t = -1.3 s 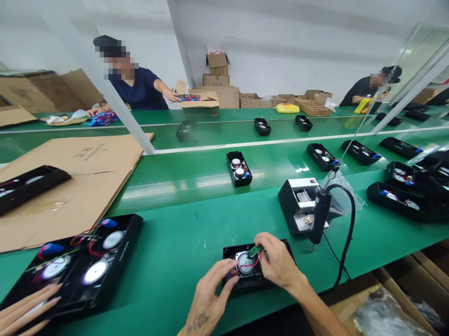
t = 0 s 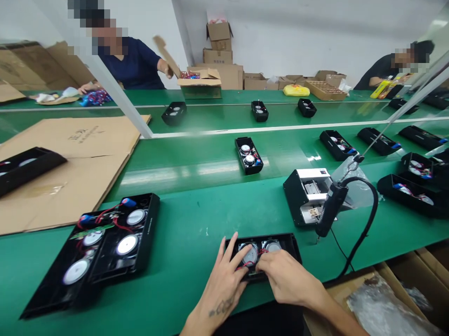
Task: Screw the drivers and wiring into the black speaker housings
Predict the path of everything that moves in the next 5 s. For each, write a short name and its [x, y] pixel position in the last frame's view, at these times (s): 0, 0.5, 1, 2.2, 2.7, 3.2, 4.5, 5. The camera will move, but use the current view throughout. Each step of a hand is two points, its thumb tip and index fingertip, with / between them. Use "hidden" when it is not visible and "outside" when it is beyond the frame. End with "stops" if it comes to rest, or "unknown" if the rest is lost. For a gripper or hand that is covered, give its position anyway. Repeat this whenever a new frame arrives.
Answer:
black speaker housing: [262, 257] [264, 251] [264, 238] [265, 254] [265, 250] [266, 246] [268, 248] [266, 245]
black electric screwdriver: [331, 209] [331, 209] [331, 209] [332, 205] [382, 222] [340, 202] [346, 284] hidden
left hand: [241, 276]/[250, 270] [247, 272]/[254, 262] [254, 258]/[246, 252] [244, 275]/[247, 270] [252, 272]/[248, 265] [256, 268]/[252, 262] stops
right hand: [268, 276]/[258, 278] [267, 273]/[253, 269] [256, 257]/[250, 246] [329, 215]/[345, 203] [352, 211]/[361, 207] [322, 205]/[330, 203] [298, 260]/[310, 256] unknown

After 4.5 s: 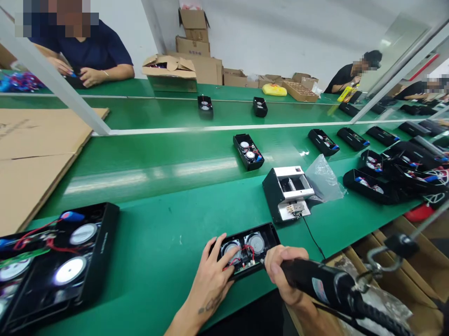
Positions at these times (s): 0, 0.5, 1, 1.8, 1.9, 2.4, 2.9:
black electric screwdriver: [316, 282] hidden hidden [323, 195] [333, 200] [324, 191] [348, 268]

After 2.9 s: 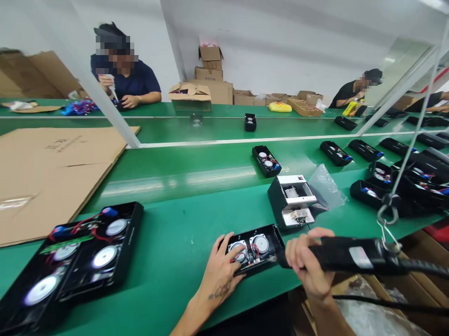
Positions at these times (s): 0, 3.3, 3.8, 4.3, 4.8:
black speaker housing: [253, 250] [219, 165] stops
black speaker housing: [109, 246] [109, 246] [95, 262] [200, 262] [244, 257]
black electric screwdriver: [337, 256] [321, 213] stops
right hand: [303, 247]/[314, 237] [290, 219]/[284, 223] unknown

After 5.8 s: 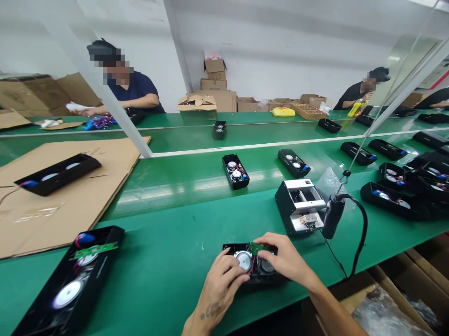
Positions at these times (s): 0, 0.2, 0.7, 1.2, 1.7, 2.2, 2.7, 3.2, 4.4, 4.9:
black speaker housing: [254, 263] [255, 263] [257, 265] [256, 264] [258, 264] [259, 249] [258, 247] [256, 246] [257, 246] [258, 250]
left hand: [245, 274]/[246, 273] [241, 260]/[245, 264] [241, 289]/[243, 273] [236, 286]/[244, 277] [244, 290]/[247, 276] [246, 273]/[245, 261] [250, 266]/[247, 247] [251, 266]/[239, 260] [249, 269]/[240, 256] [248, 269]/[244, 253]
right hand: [259, 254]/[251, 248] [258, 269]/[252, 274] [262, 283]/[249, 287] [264, 285]/[250, 287] [256, 293]/[245, 284] [252, 261]/[245, 256] [249, 262]/[244, 249] [250, 263]/[242, 250] [249, 261]/[249, 256] [255, 243]/[248, 249]

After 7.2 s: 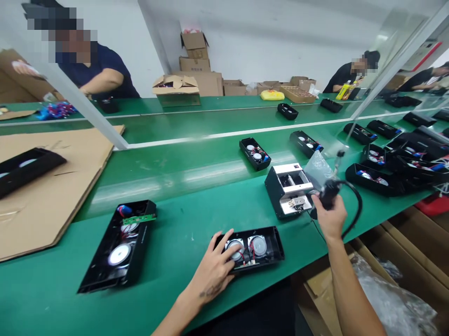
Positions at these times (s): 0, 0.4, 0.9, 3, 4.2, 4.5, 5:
black speaker housing: [250, 247] [247, 253] [253, 244] [249, 247] [242, 250] stops
black electric screwdriver: [327, 196] [345, 205] [319, 184] hidden [313, 187] [343, 226] [309, 247]
left hand: [238, 274]/[234, 268] [239, 280]/[233, 270] [247, 269]/[243, 264] [241, 276]/[235, 269] [252, 265]/[254, 258] stops
right hand: [314, 195]/[322, 196] [321, 197]/[329, 197] [300, 186]/[307, 185] unknown

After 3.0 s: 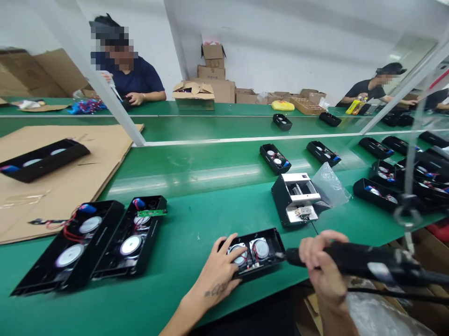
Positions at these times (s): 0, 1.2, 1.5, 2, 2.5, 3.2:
black electric screwdriver: hidden [320, 198] [351, 237] [316, 255] [322, 258] [332, 265]
left hand: [243, 282]/[238, 273] [255, 270]/[258, 264] [258, 270]/[257, 264] [257, 269]/[256, 266] [257, 271]/[256, 265] [258, 271]/[260, 273]

